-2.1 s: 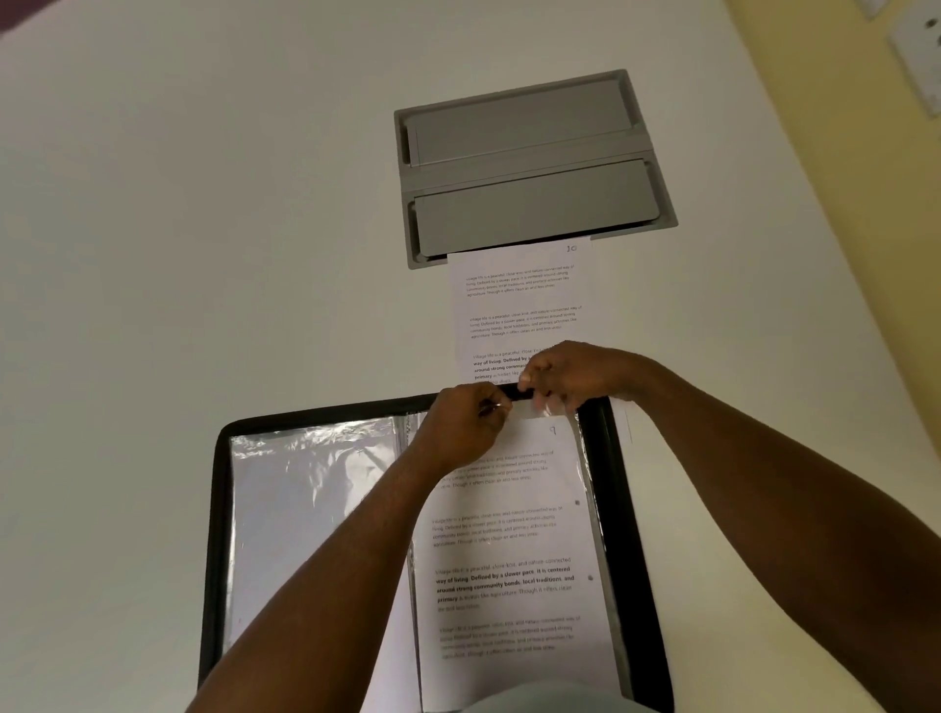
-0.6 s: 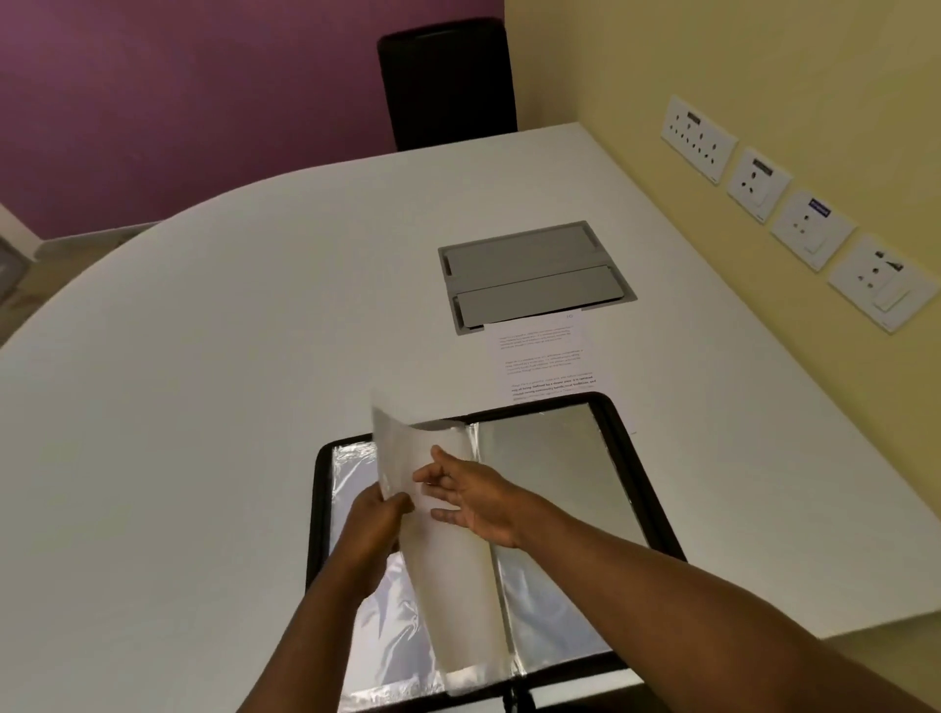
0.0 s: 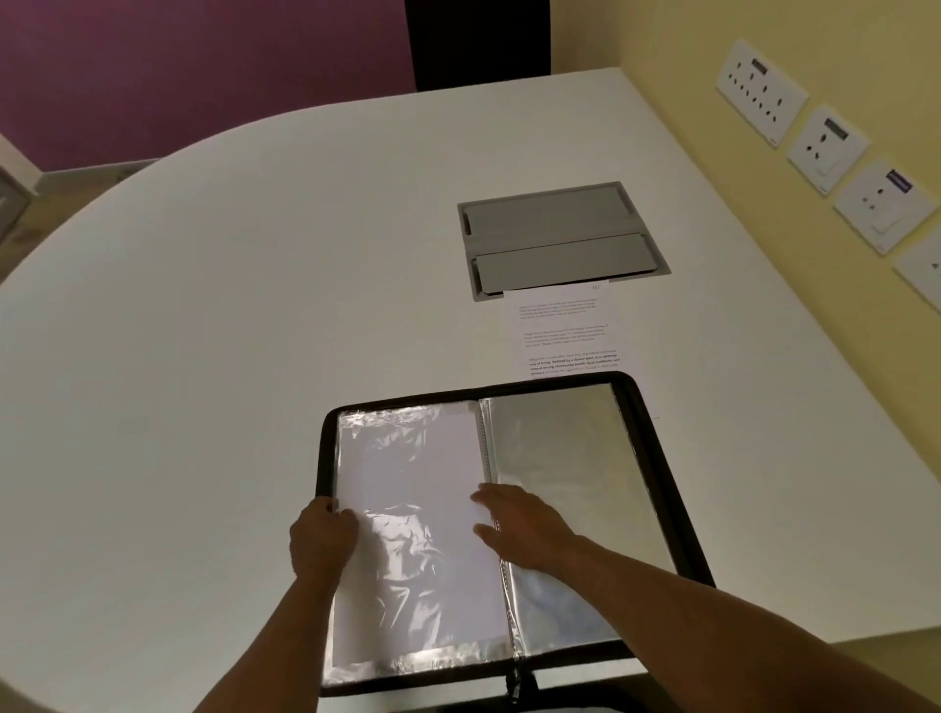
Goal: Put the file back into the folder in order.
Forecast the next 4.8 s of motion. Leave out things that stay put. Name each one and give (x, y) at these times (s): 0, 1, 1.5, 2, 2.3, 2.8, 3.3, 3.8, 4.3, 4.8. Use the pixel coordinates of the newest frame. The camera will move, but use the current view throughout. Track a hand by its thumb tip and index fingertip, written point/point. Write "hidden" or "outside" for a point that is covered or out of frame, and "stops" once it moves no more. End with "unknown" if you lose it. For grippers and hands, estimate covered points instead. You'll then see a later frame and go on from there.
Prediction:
black zip portfolio folder with plastic sleeves: (500, 532) (499, 504) stops
printed paper sheet numbered 10: (568, 345) (561, 342) (563, 294) (618, 225) (627, 252) (637, 241) (602, 244) (590, 246) (553, 303) (547, 322)
left hand: (345, 521)/(341, 514) (540, 342)/(506, 340) (526, 308)/(516, 305) (551, 402)/(543, 389) (547, 395)/(544, 399) (548, 396)/(555, 393) (546, 392)/(552, 393) (556, 391)/(558, 395) (552, 391)/(557, 387) (544, 404)/(532, 403)
right hand: (477, 523)/(476, 487) (607, 336)/(637, 332) (605, 273)/(607, 277) (649, 217)/(654, 211) (661, 249)/(667, 241) (665, 241)/(672, 233) (630, 247)/(637, 243) (619, 252)/(623, 250) (584, 293)/(584, 292) (578, 299)/(576, 298)

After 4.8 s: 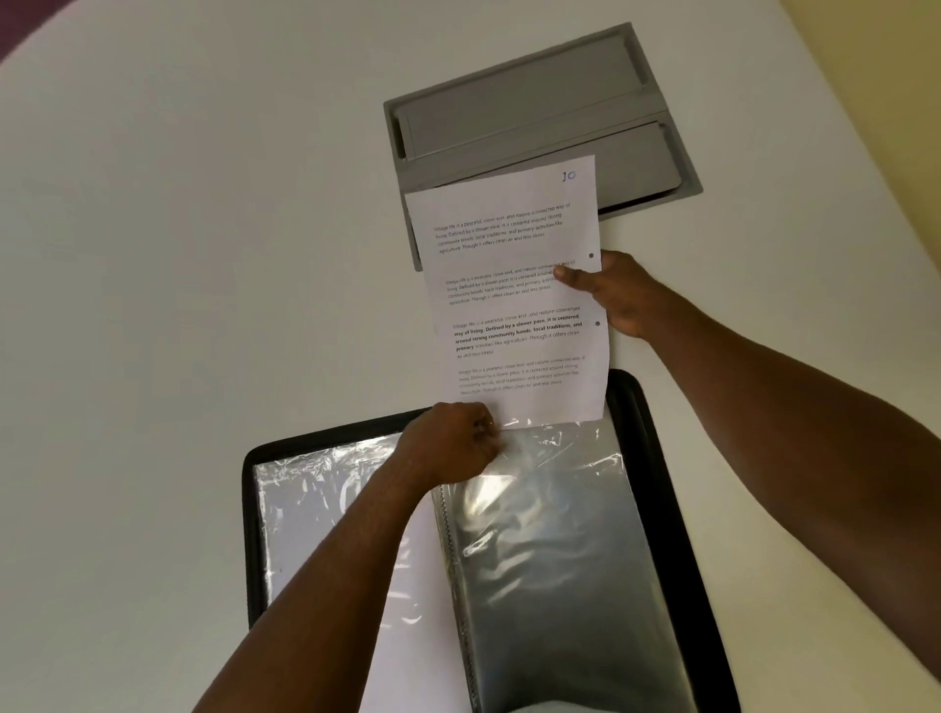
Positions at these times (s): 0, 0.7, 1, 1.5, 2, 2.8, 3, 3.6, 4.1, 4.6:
printed paper sheet numbered 10: (515, 301) (506, 352) (509, 363) (505, 346) (499, 342) (520, 429) (523, 444) (540, 510) (554, 551) (554, 551)
left hand: (508, 440)/(495, 433) (488, 422)/(490, 426) (482, 423)/(486, 425) (503, 422)/(508, 420) (520, 420)/(523, 424) (539, 403)/(538, 410) (532, 402)/(533, 411) (534, 404)/(533, 410) (528, 408)/(517, 382) (399, 523)/(381, 493)
right hand: (555, 271)/(555, 261) (543, 319)/(531, 310) (548, 338)/(539, 319) (528, 316)/(523, 304) (525, 316)/(517, 306) (542, 365)/(535, 348) (538, 366)/(538, 352) (538, 367)/(538, 364) (561, 339)/(562, 343) (603, 478)/(612, 454)

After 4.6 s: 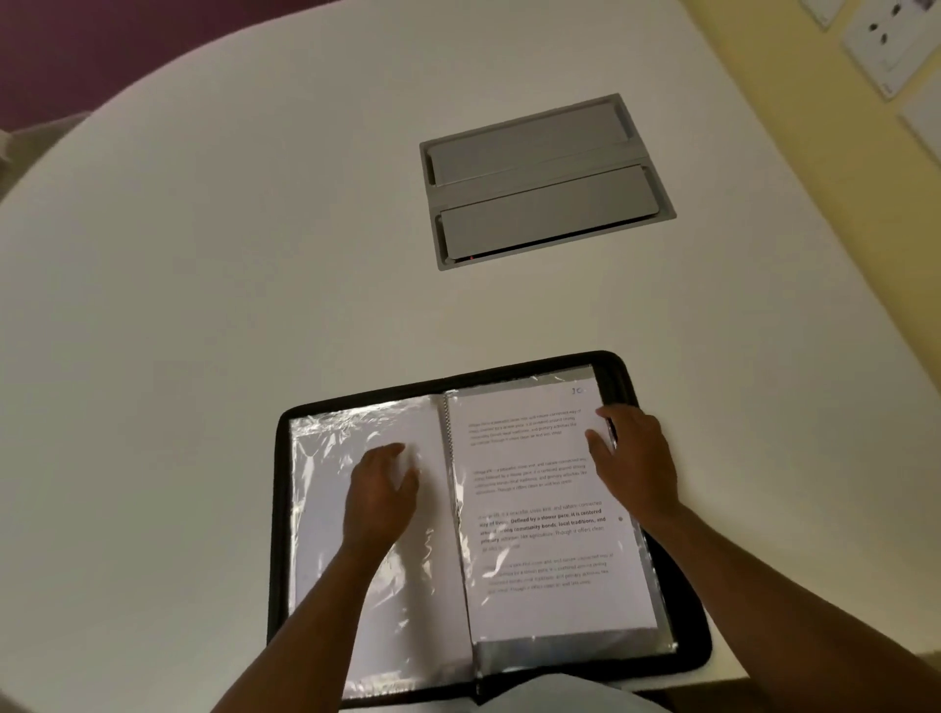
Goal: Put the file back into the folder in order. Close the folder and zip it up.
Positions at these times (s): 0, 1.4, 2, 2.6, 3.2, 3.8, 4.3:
black zip portfolio folder with plastic sleeves: (468, 529) (455, 552) (458, 536) (467, 519) (472, 551) (510, 585) (577, 504)
left hand: (414, 469)/(399, 446) (306, 565)/(328, 562) (344, 557)/(344, 531) (308, 571)/(278, 576) (235, 575)/(244, 551) (436, 563)/(467, 516) (540, 562)/(503, 497)
right hand: (591, 436)/(599, 417) (311, 623)/(339, 573) (567, 557)/(587, 510) (612, 543)/(655, 505) (311, 707)/(334, 601) outside/(496, 655) (714, 616)/(732, 550)

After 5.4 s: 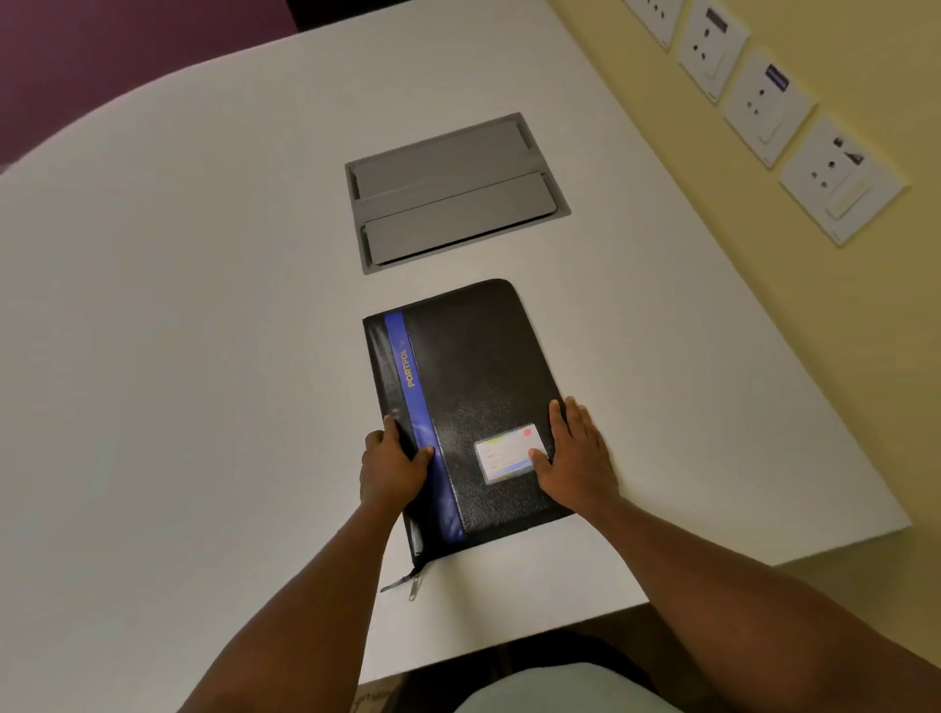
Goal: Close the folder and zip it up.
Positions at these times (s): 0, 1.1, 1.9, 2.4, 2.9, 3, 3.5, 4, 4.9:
black zip portfolio folder with plastic sleeves: (463, 415) (472, 418) (458, 427) (452, 421) (447, 401) stops
left hand: (433, 447)/(392, 420) (403, 585)/(416, 583) (333, 583)/(356, 571) (353, 519)/(353, 509) (416, 398)/(370, 346) (416, 398)/(371, 345) (409, 403)/(372, 344) (409, 399)/(376, 339) (401, 418)/(369, 394)
right hand: (531, 448)/(559, 398) (420, 580)/(429, 578) (600, 549)/(605, 533) (591, 470)/(586, 462) (554, 382)/(568, 379) (541, 347)/(553, 342) (487, 258)/(481, 254) (404, 289)/(403, 283) (495, 380)/(517, 353)

